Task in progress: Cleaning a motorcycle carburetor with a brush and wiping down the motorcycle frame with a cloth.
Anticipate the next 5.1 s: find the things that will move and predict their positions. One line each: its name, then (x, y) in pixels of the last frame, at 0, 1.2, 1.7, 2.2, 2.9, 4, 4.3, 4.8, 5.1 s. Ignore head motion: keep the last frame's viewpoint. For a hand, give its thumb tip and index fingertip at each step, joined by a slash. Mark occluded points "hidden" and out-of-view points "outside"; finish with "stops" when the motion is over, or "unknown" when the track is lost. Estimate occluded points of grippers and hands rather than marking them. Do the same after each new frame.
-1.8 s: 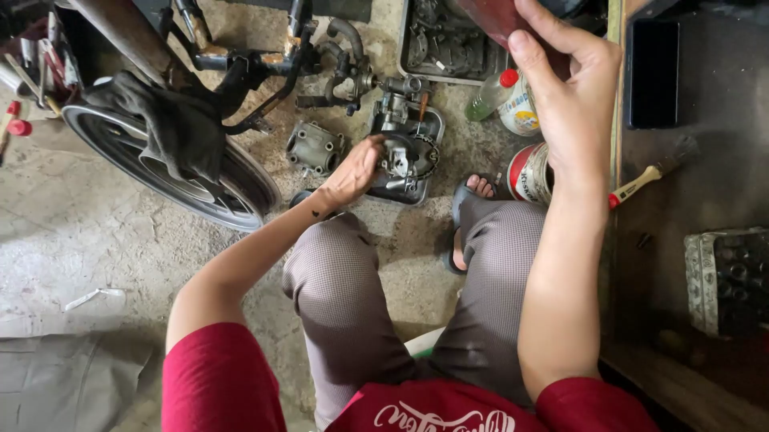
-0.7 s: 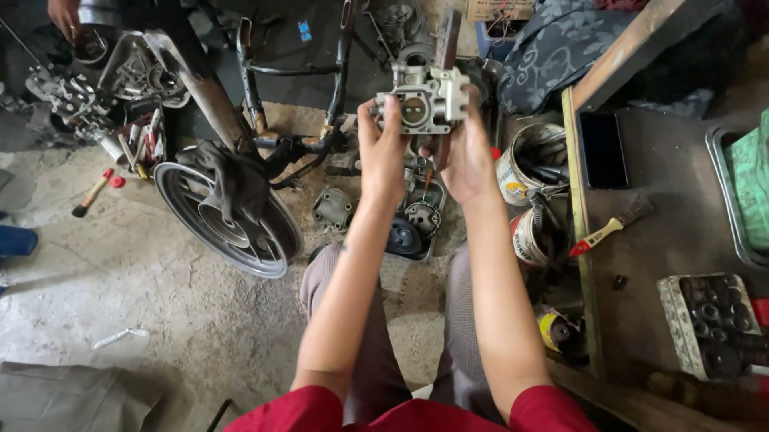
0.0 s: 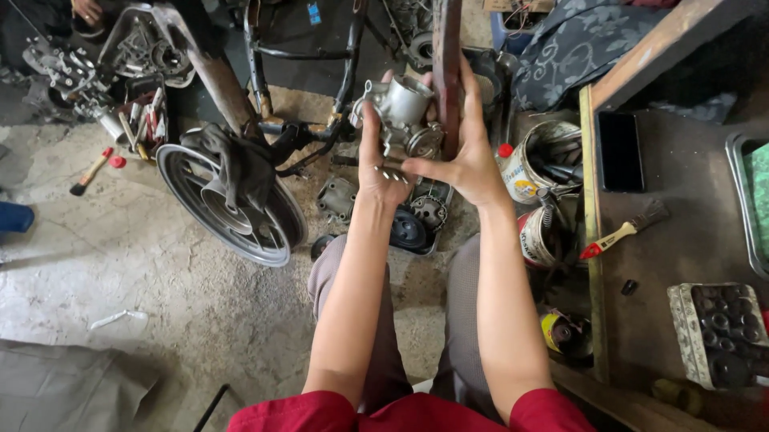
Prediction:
silver metal carburetor: (402, 120) (369, 142) (386, 145) (385, 145) (400, 140) (384, 124) (396, 136) (408, 140) (407, 136)
paintbrush with red-tipped wooden handle: (626, 230) (626, 230) (626, 230) (626, 230) (626, 224) (473, 97) (458, 106) (532, 90) (497, 98)
flat dark red bar: (449, 72) hidden (439, 172) (432, 194) (424, 199) stops
left hand: (366, 103)/(392, 73) (367, 120)/(375, 120) (382, 118)/(387, 129) (388, 118)/(393, 127) (393, 118)/(400, 122) (342, 100)/(378, 82) (360, 106)/(393, 111) (371, 110)/(391, 105) (373, 106)/(404, 116)
right hand: (402, 162)/(456, 56) (463, 192)/(460, 202) (436, 198)/(436, 199) (429, 207)/(438, 198) (591, 245)/(594, 226) (470, 54)/(463, 79) (445, 76)/(445, 95) (531, 56)/(526, 72) (500, 60)/(491, 75)

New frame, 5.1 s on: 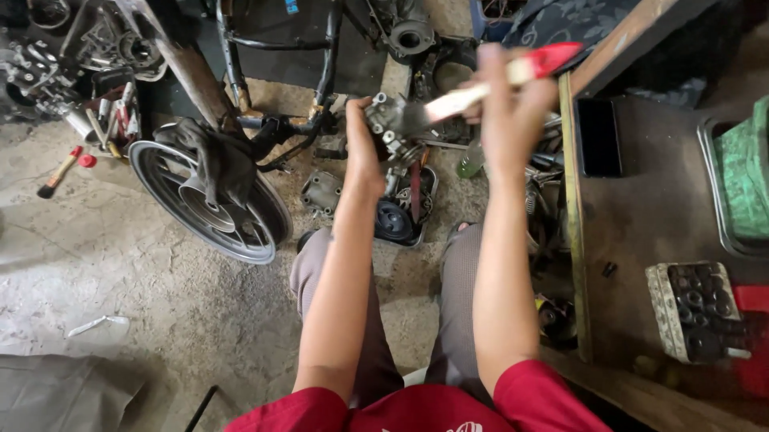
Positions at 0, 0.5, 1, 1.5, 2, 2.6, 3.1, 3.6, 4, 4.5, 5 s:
silver metal carburetor: (395, 130) (390, 125) (371, 124) (375, 122) (384, 123) (382, 125) (391, 128) (400, 131) (404, 124) (410, 120) (419, 122)
paintbrush with red-tipped wooden handle: (485, 90) (525, 92) (459, 108) (503, 101) (523, 102) (426, 111) (507, 101) (510, 98) (549, 76) (524, 104) (518, 96)
left hand: (361, 100)/(392, 110) (359, 111)/(390, 103) (349, 122)/(376, 101) (346, 112)/(382, 94) (347, 100)/(379, 101) (340, 104)/(378, 90) (348, 103)/(360, 97) (361, 104)/(378, 94) (438, 112)/(362, 102) (422, 141)/(374, 65) (424, 146)/(386, 64)
right hand: (488, 52)/(480, 67) (544, 47)/(523, 75) (453, 70)/(452, 89) (506, 58)/(495, 76) (549, 63)/(532, 79) (418, 70)/(420, 112) (501, 52)/(488, 83) (506, 59)/(501, 76) (584, 49)/(567, 59) (513, 67)/(514, 80) (516, 52)/(503, 83)

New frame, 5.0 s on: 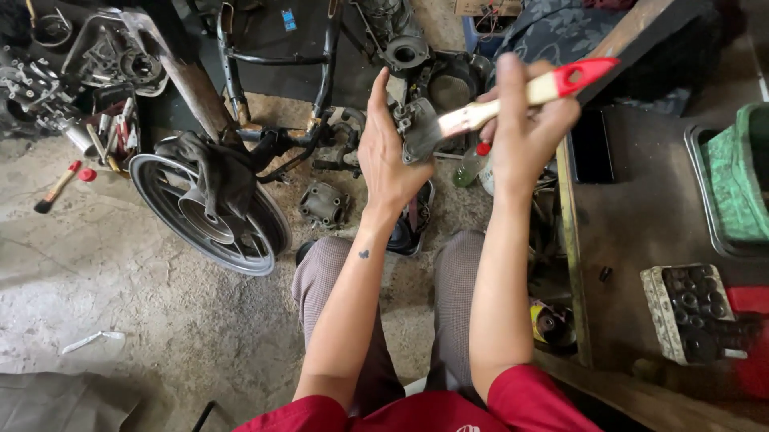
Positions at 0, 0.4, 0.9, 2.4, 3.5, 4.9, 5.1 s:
silver metal carburetor: (416, 130) (416, 130) (417, 141) (422, 144) (432, 158) (412, 149) (406, 141)
paintbrush with red-tipped wooden handle: (511, 102) (520, 104) (573, 114) (587, 112) (524, 126) (640, 153) (546, 127)
left hand: (421, 153)/(383, 75) (424, 145)/(384, 74) (434, 157)/(377, 88) (442, 156)/(397, 101) (454, 154)/(421, 122) (413, 182)/(404, 181) (416, 176)/(410, 138)
right hand: (507, 62)/(496, 91) (523, 62)/(510, 86) (604, 79)/(579, 100) (575, 61)/(563, 85) (496, 78)/(498, 112) (699, 117)/(658, 138) (532, 82)/(527, 118)

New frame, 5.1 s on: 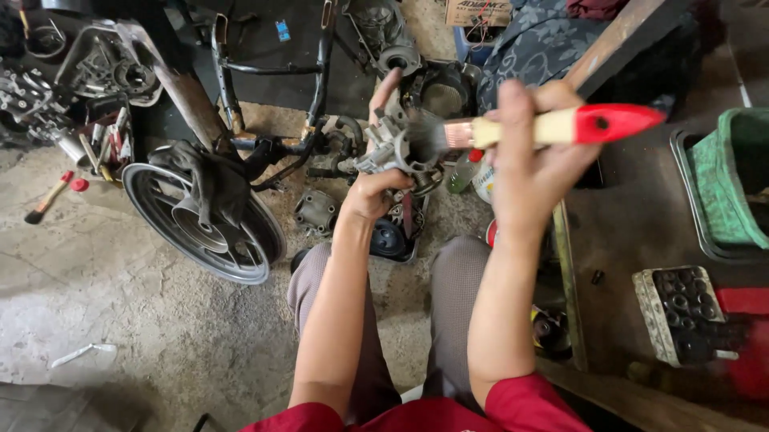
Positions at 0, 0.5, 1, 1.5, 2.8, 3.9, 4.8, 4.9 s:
silver metal carburetor: (399, 146) (399, 145) (391, 144) (370, 137) (398, 149) (397, 154) (399, 142) (396, 143)
paintbrush with red-tipped wooden handle: (531, 130) (521, 146) (537, 125) (510, 120) (518, 114) (494, 115) (531, 114) (539, 104)
left hand: (409, 181)/(403, 143) (407, 182)/(405, 172) (391, 163)/(397, 137) (350, 124)/(379, 106) (381, 119)/(395, 126) (374, 105)/(414, 126) (373, 108)/(400, 121) (367, 105)/(400, 118)
right hand: (516, 87)/(513, 121) (493, 100)/(489, 136) (528, 81)/(519, 113) (493, 85)/(495, 102) (505, 83)/(507, 99) (490, 86)/(485, 97) (587, 77)/(557, 89) (608, 82)/(563, 90)

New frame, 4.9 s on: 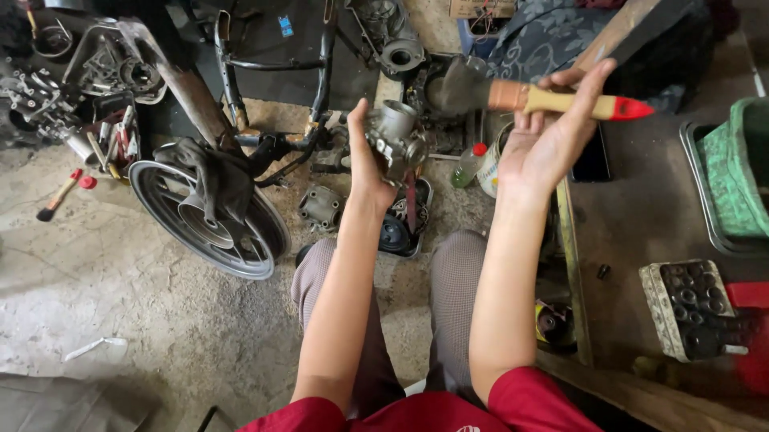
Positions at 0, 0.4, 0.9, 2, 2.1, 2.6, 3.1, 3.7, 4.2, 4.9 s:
silver metal carburetor: (395, 139) (399, 135) (382, 146) (377, 144) (374, 144) (373, 146) (374, 146) (371, 156) (372, 168) (395, 124)
paintbrush with red-tipped wooden handle: (538, 98) (489, 100) (497, 96) (457, 112) (481, 107) (488, 122) (473, 114) (498, 106) (432, 125) (486, 98)
left hand: (365, 101)/(399, 114) (373, 114)/(387, 119) (344, 126)/(365, 133) (339, 136)/(347, 142) (335, 137)/(338, 154) (341, 142)/(340, 151) (340, 133)/(350, 128) (338, 132)/(352, 134) (325, 127)/(356, 138) (351, 102)/(400, 100)
right hand: (609, 75)/(564, 84) (485, 72)/(482, 88) (507, 66)/(479, 84) (422, 98)/(433, 110) (443, 88)/(453, 107) (441, 99)/(459, 117) (428, 105)/(440, 113) (458, 91)/(471, 109) (400, 124)/(412, 146) (457, 79)/(445, 76)

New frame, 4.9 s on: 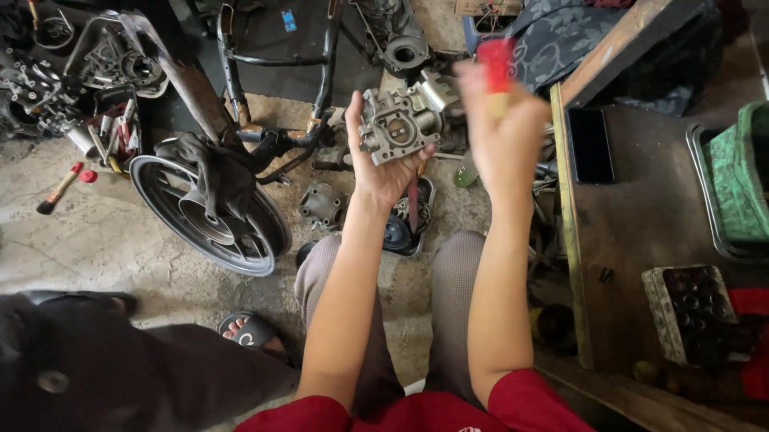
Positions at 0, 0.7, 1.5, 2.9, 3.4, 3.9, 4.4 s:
silver metal carburetor: (401, 121) (391, 127) (393, 135) (358, 117) (366, 124) (392, 121) (402, 119)
paintbrush with red-tipped wooden handle: (495, 96) (455, 127) (462, 128) (412, 147) (412, 136) (458, 112) (477, 114)
left hand: (357, 98)/(407, 97) (349, 103)/(388, 100) (357, 95)/(395, 97) (315, 114)/(350, 110) (331, 88)/(358, 104) (351, 91)/(372, 110) (364, 81)/(372, 98)
right hand: (466, 76)/(454, 73) (436, 85)/(418, 107) (422, 81)/(415, 102) (348, 128)/(353, 144) (377, 103)/(379, 111) (425, 106)/(433, 113) (445, 120)/(463, 120)

